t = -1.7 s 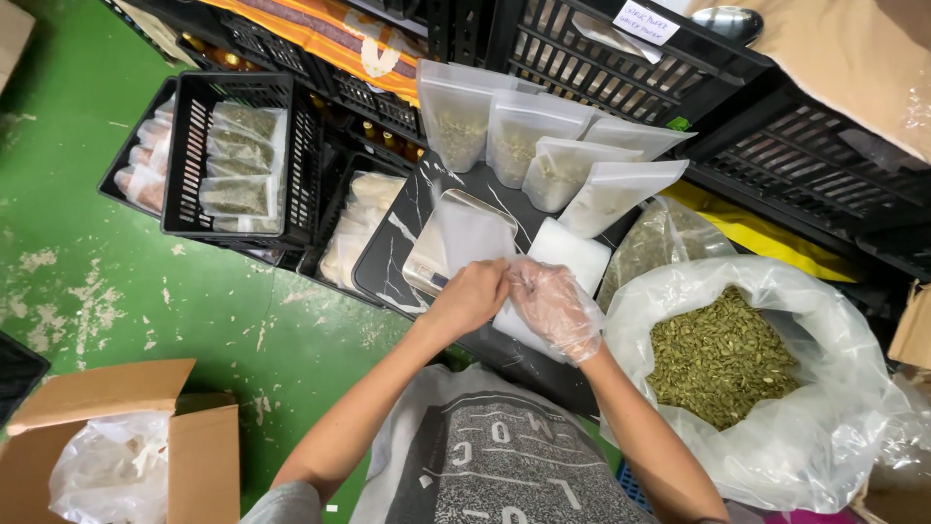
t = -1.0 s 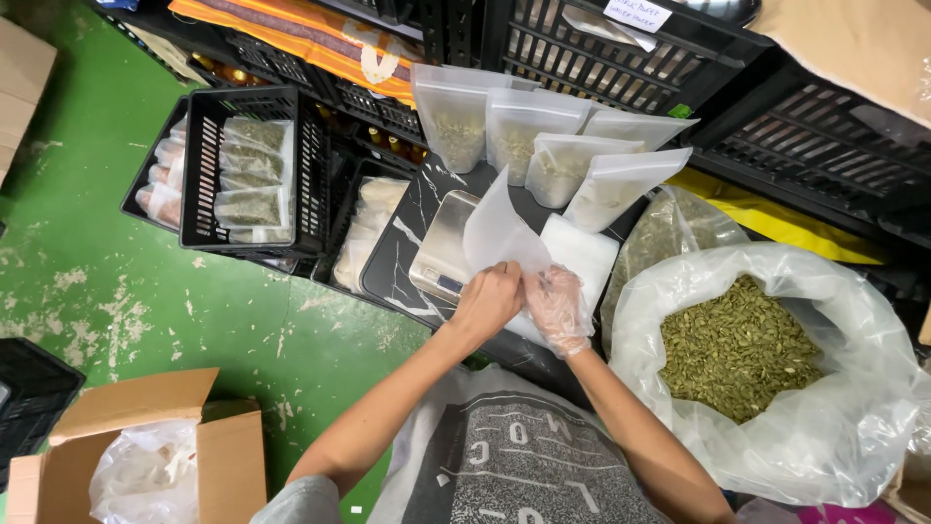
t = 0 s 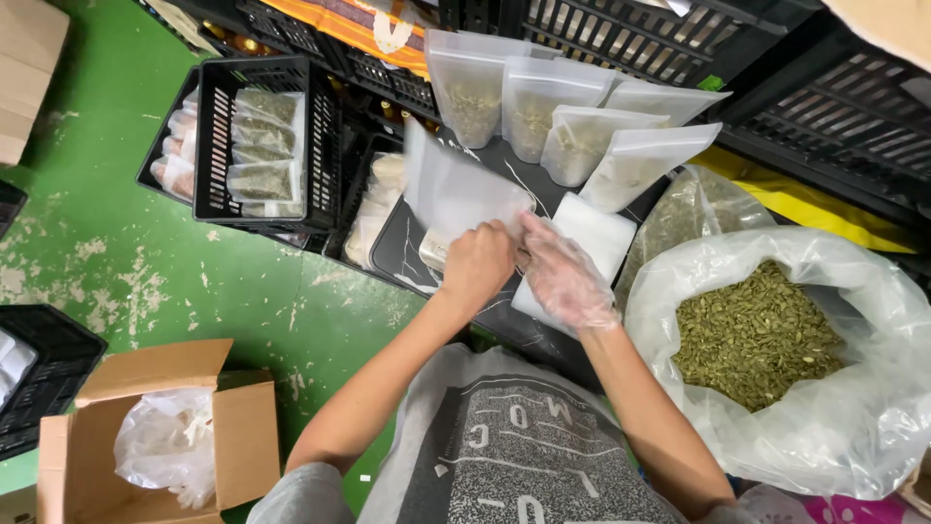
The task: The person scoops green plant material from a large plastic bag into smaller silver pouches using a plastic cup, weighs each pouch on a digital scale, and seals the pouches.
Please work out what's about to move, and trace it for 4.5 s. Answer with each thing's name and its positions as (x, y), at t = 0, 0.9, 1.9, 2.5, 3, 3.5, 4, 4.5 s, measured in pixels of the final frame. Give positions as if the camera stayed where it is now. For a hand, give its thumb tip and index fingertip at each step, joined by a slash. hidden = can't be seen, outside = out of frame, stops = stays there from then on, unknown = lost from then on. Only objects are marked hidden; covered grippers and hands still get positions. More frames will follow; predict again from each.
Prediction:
translucent zip pouch: (460, 189) (524, 213) (512, 225) (511, 229) (530, 255) (604, 271) (677, 301) (686, 316)
left hand: (503, 245)/(495, 246) (540, 280)/(534, 282) (464, 191)/(473, 179) (451, 196)/(451, 196) (476, 211)/(468, 214) (641, 362)/(754, 332) (668, 346)/(699, 265) (681, 362)/(694, 276)
right hand: (534, 242)/(520, 213) (529, 177)/(497, 185) (514, 196)/(480, 187) (520, 201)/(483, 184) (548, 288)/(540, 255) (667, 335)/(664, 315) (705, 276)/(705, 281) (665, 306)/(651, 313)

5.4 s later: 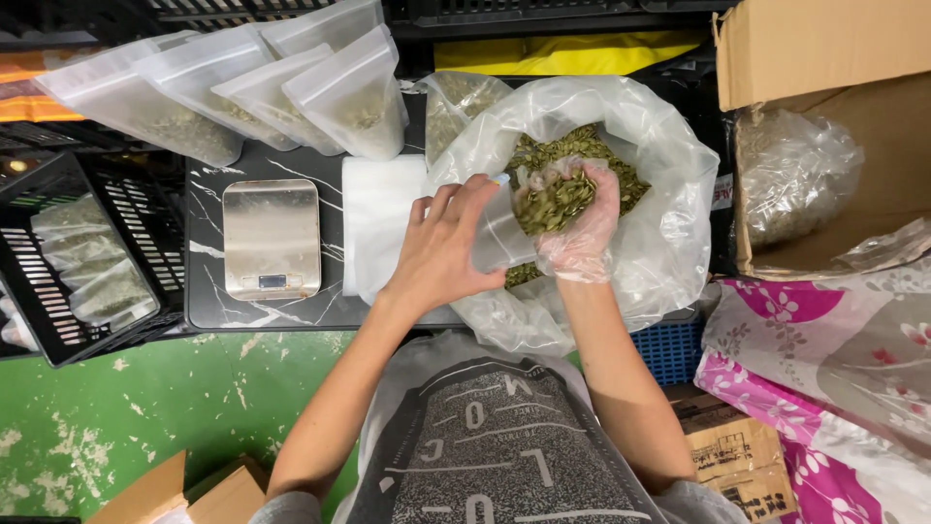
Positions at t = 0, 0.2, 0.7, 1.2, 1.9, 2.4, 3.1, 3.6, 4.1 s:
translucent zip pouch: (490, 236) (487, 235) (487, 235) (478, 234) (490, 228) (494, 231) (491, 228) (401, 219) (266, 219)
left hand: (498, 275)/(495, 188) (499, 273)/(488, 189) (499, 275)/(482, 189) (494, 278)/(469, 193) (493, 268)/(487, 183) (502, 267)/(498, 183) (498, 268)/(483, 189) (432, 242)/(372, 182) (311, 239)/(207, 214)
right hand: (584, 164)/(573, 170) (593, 165)/(584, 178) (558, 180)/(552, 177) (522, 186)/(521, 180) (598, 154)/(578, 159) (599, 161)/(583, 191) (590, 170)/(595, 172) (529, 173)/(519, 194) (372, 148)/(371, 175)

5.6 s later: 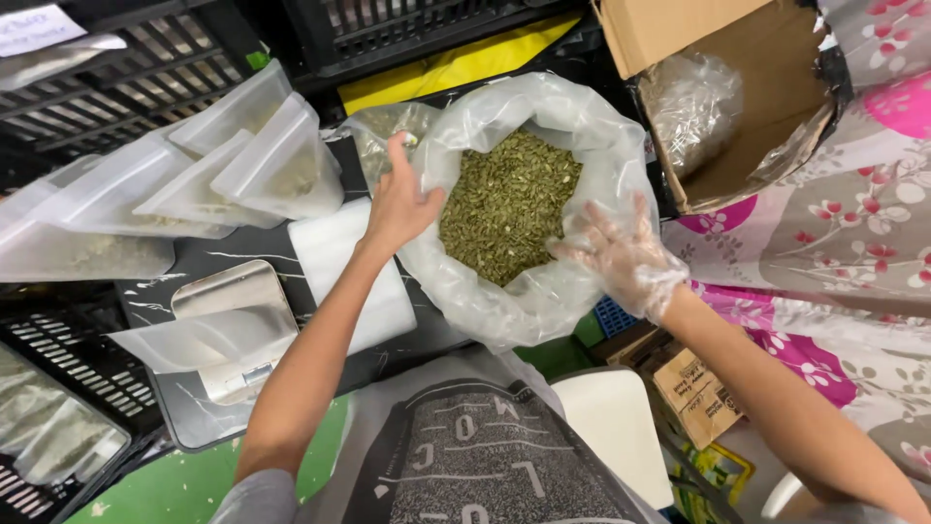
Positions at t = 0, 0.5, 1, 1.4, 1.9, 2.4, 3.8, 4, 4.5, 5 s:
translucent zip pouch: (204, 339) (204, 339) (204, 339) (204, 339) (232, 309) (190, 334) stops
large plastic bag of green pods: (524, 208) (605, 183) (535, 195) (515, 208) stops
left hand: (443, 191)/(413, 132) (504, 137)/(488, 52) (429, 163)/(379, 117) (331, 276)/(285, 255) (119, 381)/(51, 391) (116, 367)/(52, 370) (443, 267)/(420, 238) (433, 263)/(409, 233) (421, 276)/(397, 247) (363, 299)/(331, 277)
right hand: (617, 265)/(567, 245) (710, 178)/(703, 206) (624, 272)/(592, 243) (367, 266)/(333, 251) (282, 270)/(279, 261) (270, 241)/(271, 244) (479, 218)/(483, 210) (440, 229)/(446, 222) (493, 176)/(478, 179) (501, 156)/(512, 182)

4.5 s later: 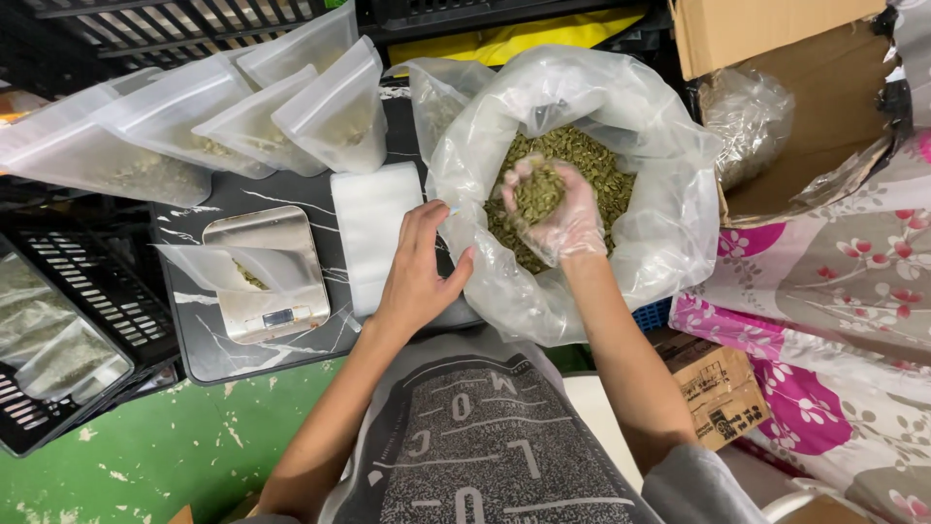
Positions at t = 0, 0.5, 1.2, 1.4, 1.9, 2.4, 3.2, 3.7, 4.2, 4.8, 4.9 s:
translucent zip pouch: (233, 268) (233, 268) (233, 268) (233, 268) (356, 243) (410, 235) stops
left hand: (467, 247)/(450, 214) (413, 259)/(388, 231) (301, 300)/(155, 297) (313, 300)/(135, 262) (381, 274)/(317, 217) (429, 269)/(386, 202) (437, 273)/(387, 201) (442, 273)/(401, 199) stops
right hand: (546, 161)/(531, 162) (565, 140)/(571, 167) (402, 118)/(420, 157) (305, 137)/(326, 160) (391, 132)/(391, 155) (449, 161)/(455, 169) (454, 187)/(451, 205) (533, 199)/(532, 206) (509, 186)/(501, 192) (488, 165)/(479, 197) (484, 168)/(476, 204)

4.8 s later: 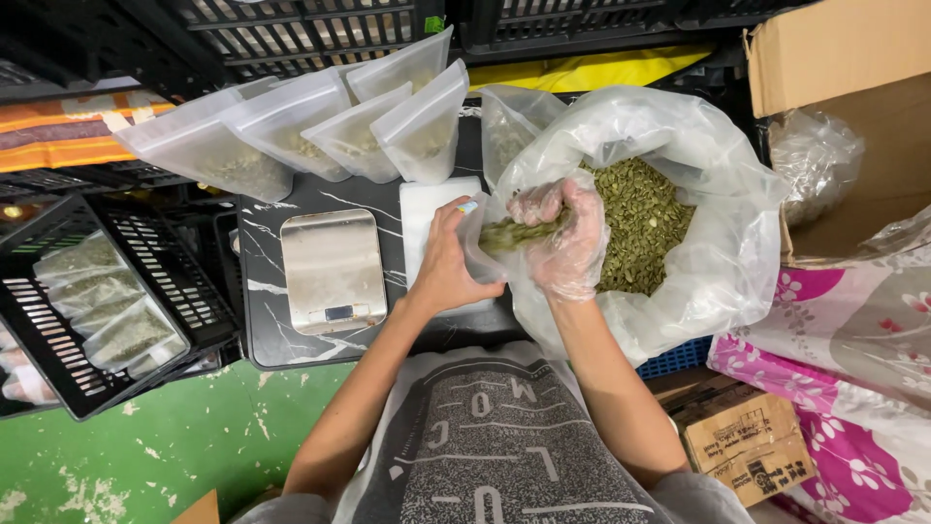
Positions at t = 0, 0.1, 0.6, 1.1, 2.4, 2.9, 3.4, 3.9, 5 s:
translucent zip pouch: (483, 240) (483, 240) (484, 242) (478, 241) (462, 244) (459, 245) (420, 240) (304, 257) (299, 263)
left hand: (504, 281)/(474, 204) (504, 280)/(474, 204) (500, 282)/(474, 205) (498, 282)/(468, 204) (482, 285)/(447, 211) (479, 284)/(441, 212) (449, 267)/(378, 215) (348, 269)/(240, 244) (246, 309)/(186, 267)
right hand: (572, 182)/(560, 212) (568, 184)/(556, 217) (588, 171)/(583, 176) (546, 200)/(553, 204) (611, 172)/(589, 189) (533, 230)/(510, 220) (572, 216)/(550, 220) (407, 218)/(393, 212) (303, 231)/(298, 221)

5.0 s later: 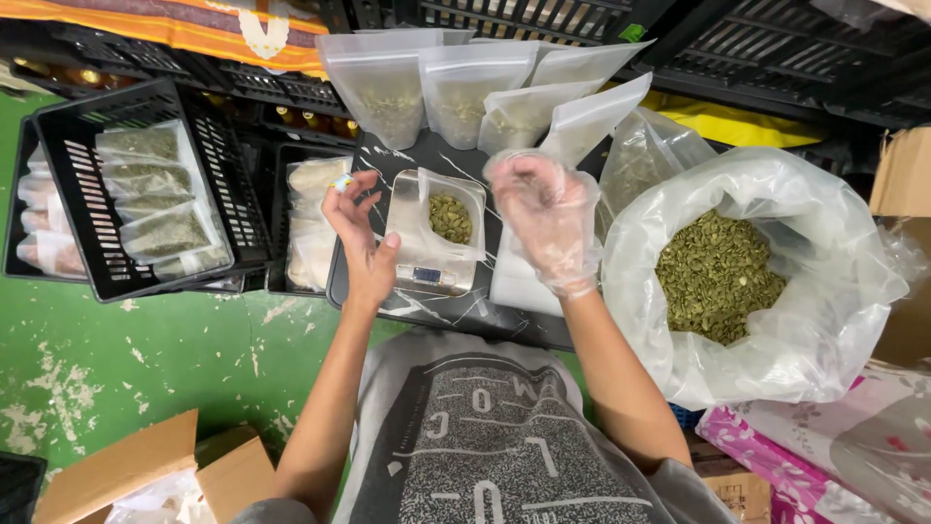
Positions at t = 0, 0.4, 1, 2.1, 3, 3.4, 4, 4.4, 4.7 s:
left hand: (400, 240)/(346, 181) (384, 241)/(335, 196) (621, 289)/(611, 245) (644, 295)/(597, 231) (628, 283)/(586, 224) (617, 299)/(571, 237) (514, 284)/(437, 217) (500, 247)/(434, 168) (501, 249)/(429, 171)
right hand: (494, 183)/(496, 172) (497, 183)/(483, 182) (719, 219)/(706, 217) (729, 238)/(725, 234) (775, 236)/(782, 244) (729, 183)/(729, 193) (545, 118)/(548, 132) (524, 103)/(513, 136) (508, 111)/(499, 151)

